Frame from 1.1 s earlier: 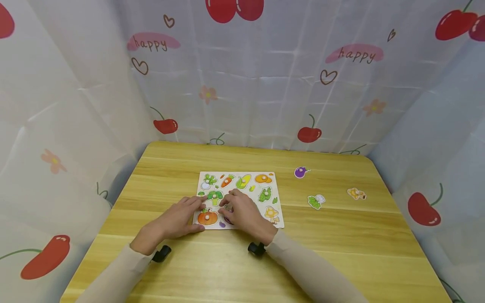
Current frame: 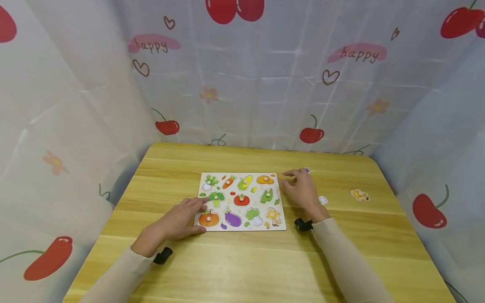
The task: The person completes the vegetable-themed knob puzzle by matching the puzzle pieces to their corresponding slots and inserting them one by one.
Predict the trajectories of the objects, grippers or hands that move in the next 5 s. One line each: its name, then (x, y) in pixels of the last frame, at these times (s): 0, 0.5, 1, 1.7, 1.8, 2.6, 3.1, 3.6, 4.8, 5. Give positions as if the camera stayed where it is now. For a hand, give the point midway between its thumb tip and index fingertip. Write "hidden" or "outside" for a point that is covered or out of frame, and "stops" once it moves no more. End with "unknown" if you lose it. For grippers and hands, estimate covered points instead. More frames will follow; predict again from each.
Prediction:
purple eggplant puzzle piece: (306, 171) (303, 173) (303, 174) (301, 176) (301, 176) (287, 178) (265, 191) (244, 210) (232, 217) (232, 217)
right hand: (285, 178) (304, 170) (304, 172) (304, 173) (303, 174) (288, 177) (266, 191) (244, 210) (229, 218) (229, 218)

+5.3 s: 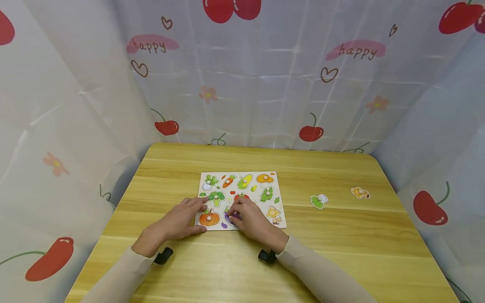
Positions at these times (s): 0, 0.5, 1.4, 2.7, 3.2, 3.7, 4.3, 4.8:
green and white cabbage puzzle piece: (319, 201) (319, 201) (319, 201) (320, 202) (319, 202) (316, 201) (303, 200) (284, 202)
right hand: (230, 217) (229, 219) (241, 219) (322, 198) (322, 199) (320, 201) (309, 201) (291, 205)

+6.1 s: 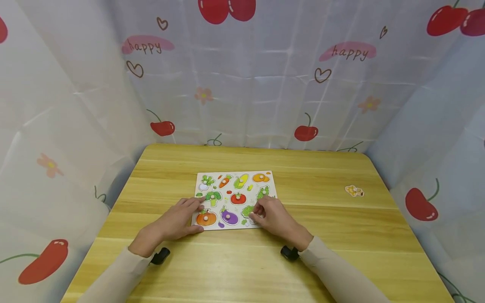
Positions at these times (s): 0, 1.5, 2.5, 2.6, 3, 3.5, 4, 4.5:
yellow mushroom puzzle piece: (354, 191) (354, 191) (354, 191) (354, 191) (354, 191) (354, 191) (349, 194) (343, 196)
right hand: (254, 216) (254, 216) (267, 213) (272, 211) (298, 200) (343, 190) (352, 193) (346, 196)

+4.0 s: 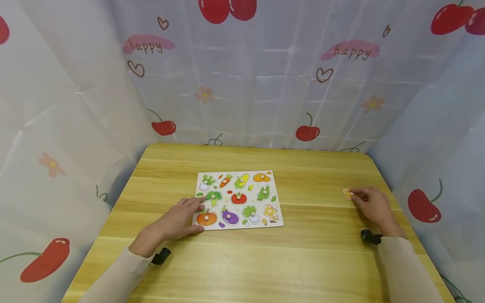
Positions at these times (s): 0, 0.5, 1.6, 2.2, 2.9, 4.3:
yellow mushroom puzzle piece: (350, 194) (344, 196) (317, 199) (302, 204) (286, 210) (270, 214)
right hand: (353, 194) (347, 197) (319, 200) (305, 204) (290, 210) (272, 214)

